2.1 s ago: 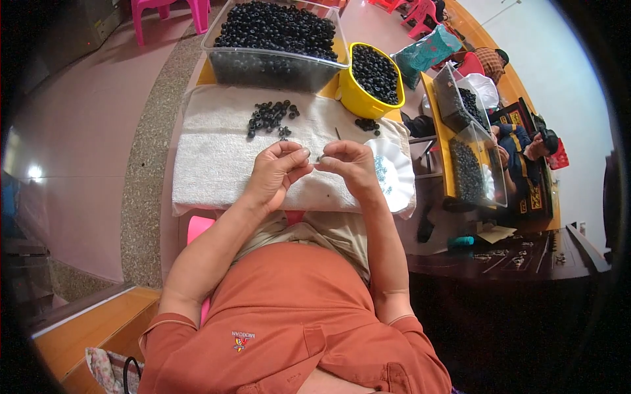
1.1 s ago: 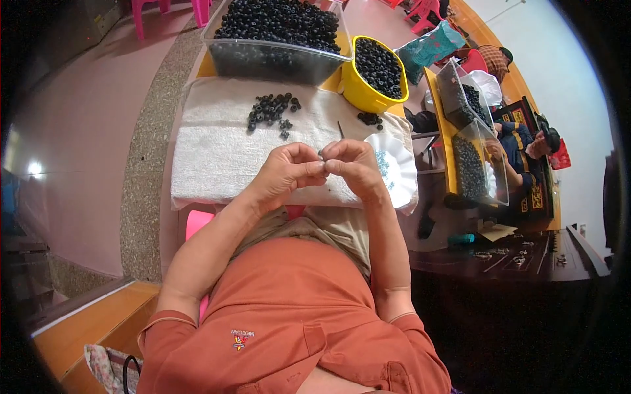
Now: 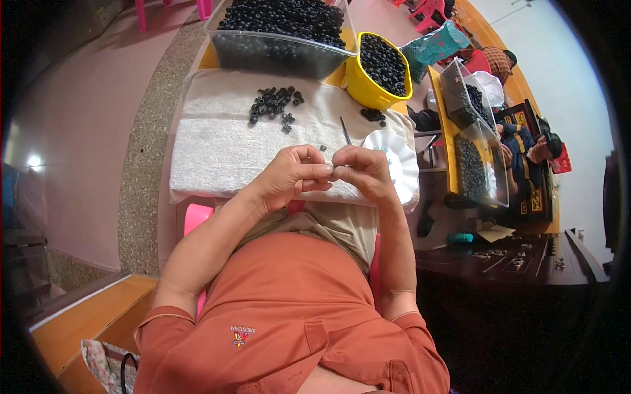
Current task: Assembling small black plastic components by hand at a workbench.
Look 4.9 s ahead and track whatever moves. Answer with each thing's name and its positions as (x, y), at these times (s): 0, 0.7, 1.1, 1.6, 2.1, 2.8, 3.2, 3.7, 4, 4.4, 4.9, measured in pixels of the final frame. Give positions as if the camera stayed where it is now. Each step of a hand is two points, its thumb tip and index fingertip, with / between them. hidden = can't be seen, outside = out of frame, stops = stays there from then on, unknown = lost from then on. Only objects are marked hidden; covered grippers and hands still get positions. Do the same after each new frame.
small black plastic cap: (332, 171) (330, 160) (328, 157) (330, 153) (331, 153) (384, 100) hidden hidden hidden hidden hidden
small black plastic cap: (296, 102) (296, 102) (296, 102) (296, 102) (296, 102) (296, 102) (296, 102) (296, 102) (298, 105) (305, 115) (315, 137)
thin clear pin: hidden hidden hidden (328, 157) (328, 156) hidden hidden hidden hidden hidden (309, 143)
left hand: (328, 168)/(322, 165) (322, 159)/(318, 158) (325, 159)/(321, 156) (323, 157)/(320, 153) (324, 160)/(323, 156) (325, 156)/(321, 153) (315, 148)/(312, 146) (325, 160)/(320, 160) (326, 159)/(321, 160) (318, 154)/(314, 155) (305, 142)/(303, 141)
right hand: (336, 174)/(336, 168) (325, 173)/(332, 157) (322, 170)/(331, 155) (324, 166)/(334, 150) (325, 168)/(337, 151) (380, 106)/(386, 96) (382, 81)/(382, 71) (307, 114)/(301, 101) (301, 112)/(300, 103) (307, 120)/(311, 115) (317, 146)/(316, 134)

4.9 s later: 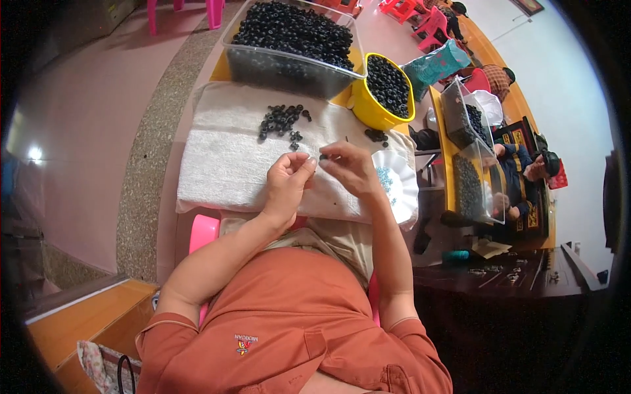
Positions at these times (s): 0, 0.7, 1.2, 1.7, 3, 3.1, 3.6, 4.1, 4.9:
small black plastic cap: (323, 157) (329, 172) (330, 175) (328, 168) hidden hidden hidden hidden hidden
left hand: (312, 160)/(310, 159) (321, 168)/(321, 167) (323, 172)/(322, 169) (316, 169)/(316, 165) (326, 177)/(323, 173) (327, 177)/(324, 173) unknown
right hand: (323, 164)/(323, 153) (327, 180)/(329, 170) (327, 184)/(329, 167) (325, 179)/(330, 165) (394, 183)/(392, 174) (397, 183)/(393, 174) (396, 185)/(396, 182) (399, 184)/(399, 178) (390, 189)/(391, 187)

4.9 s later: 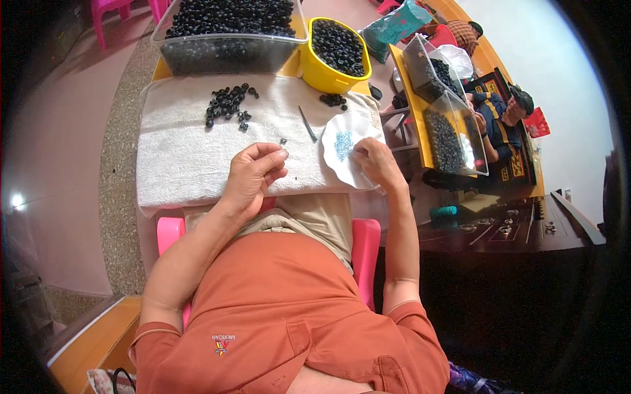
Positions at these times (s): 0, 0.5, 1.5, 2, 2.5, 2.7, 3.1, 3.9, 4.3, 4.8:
left hand: (282, 154)/(279, 151) (282, 154)/(280, 152) (283, 154)/(280, 152) (283, 154)/(281, 152) (283, 155)/(281, 152) (283, 155)/(281, 153) (283, 154)/(281, 152) (284, 155)/(281, 153) (284, 155)/(282, 154) (291, 161)/(294, 158)

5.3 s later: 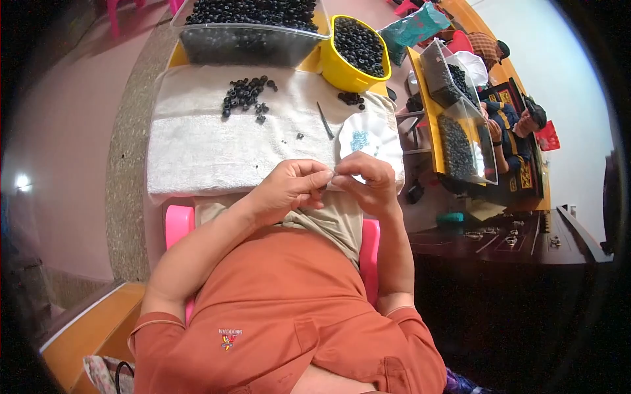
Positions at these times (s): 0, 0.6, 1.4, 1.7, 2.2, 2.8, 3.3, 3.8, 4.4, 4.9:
right hand: (337, 179)/(341, 172) (332, 181)/(333, 174) (332, 177)/(331, 172) (331, 177)/(331, 172) (332, 176)/(332, 169) (330, 172)/(325, 173) (329, 171)/(326, 172) (328, 172)/(326, 170) (328, 172)/(323, 170) (332, 174)/(330, 170)

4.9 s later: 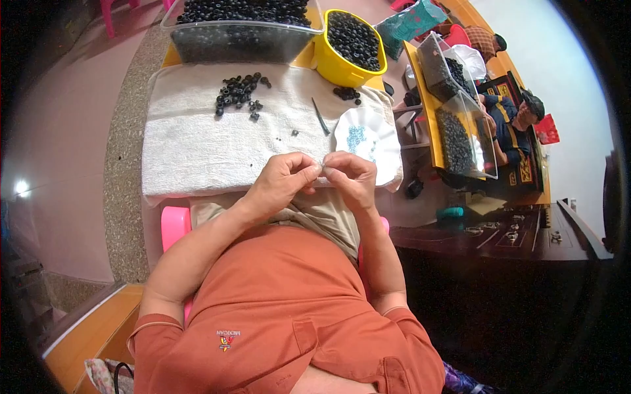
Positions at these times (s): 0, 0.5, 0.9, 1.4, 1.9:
right hand: (327, 171)/(325, 166) (327, 173)/(328, 169) (329, 171)/(332, 170) (372, 158)/(374, 155) (354, 168)/(352, 158)

